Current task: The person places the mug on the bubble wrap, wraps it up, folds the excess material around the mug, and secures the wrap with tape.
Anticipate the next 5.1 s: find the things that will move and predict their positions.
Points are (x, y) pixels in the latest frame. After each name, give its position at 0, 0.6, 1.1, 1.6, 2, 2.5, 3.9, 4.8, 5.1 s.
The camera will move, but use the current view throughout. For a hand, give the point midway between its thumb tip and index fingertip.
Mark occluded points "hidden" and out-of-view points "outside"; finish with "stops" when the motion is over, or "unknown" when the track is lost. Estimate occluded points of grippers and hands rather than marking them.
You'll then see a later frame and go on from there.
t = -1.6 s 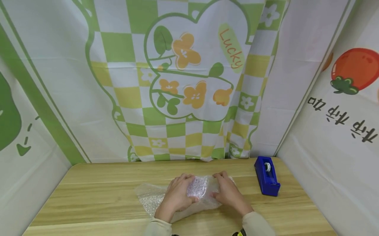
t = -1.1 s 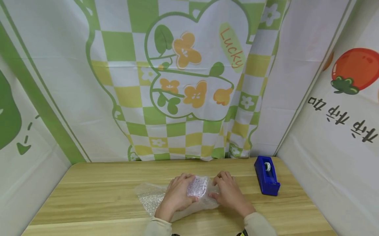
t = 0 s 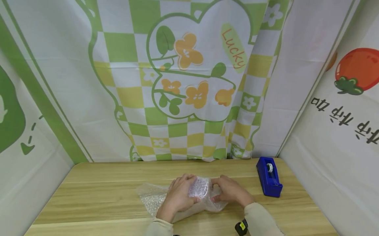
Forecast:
left hand: (193, 186) (193, 186) (193, 186) (193, 186) (193, 186) (193, 186) (184, 187) (173, 204) (173, 205)
right hand: (207, 193) (207, 186) (212, 179) (211, 176) (205, 176) (207, 180) (195, 182) stops

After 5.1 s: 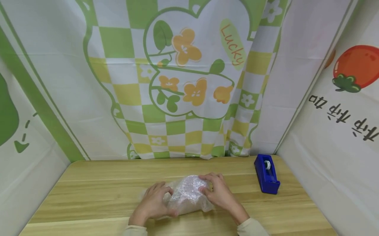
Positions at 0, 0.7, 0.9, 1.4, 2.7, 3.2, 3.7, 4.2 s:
left hand: (171, 203) (168, 198) (169, 197) (166, 197) (168, 194) (165, 193) (160, 178) (169, 174)

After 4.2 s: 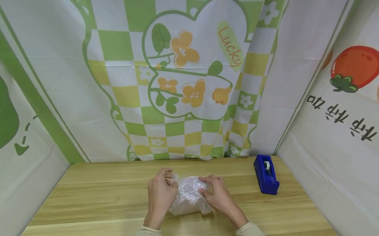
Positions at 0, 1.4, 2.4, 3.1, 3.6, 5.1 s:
left hand: (168, 175) (186, 183) (192, 188) (189, 188) stops

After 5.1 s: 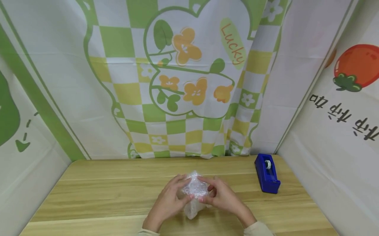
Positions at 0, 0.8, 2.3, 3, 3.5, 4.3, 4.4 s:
right hand: (193, 186) (247, 174) (265, 176) (267, 179) (267, 180) (270, 183) (271, 182)

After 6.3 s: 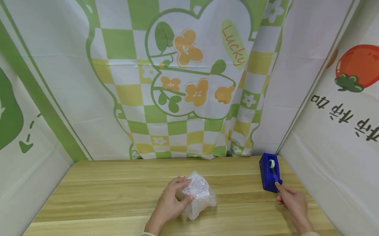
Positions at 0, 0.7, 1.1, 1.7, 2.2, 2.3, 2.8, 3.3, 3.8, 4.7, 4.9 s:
strip of clear tape: (277, 184) (281, 184) (282, 184) (282, 185) (282, 185) (282, 185) (282, 186) (280, 187) (266, 187) (227, 185) (220, 184)
right hand: (270, 184) (271, 182) (273, 182) (273, 181) (273, 184) (274, 184) (274, 185) (270, 184) (257, 182) (219, 183) (213, 183)

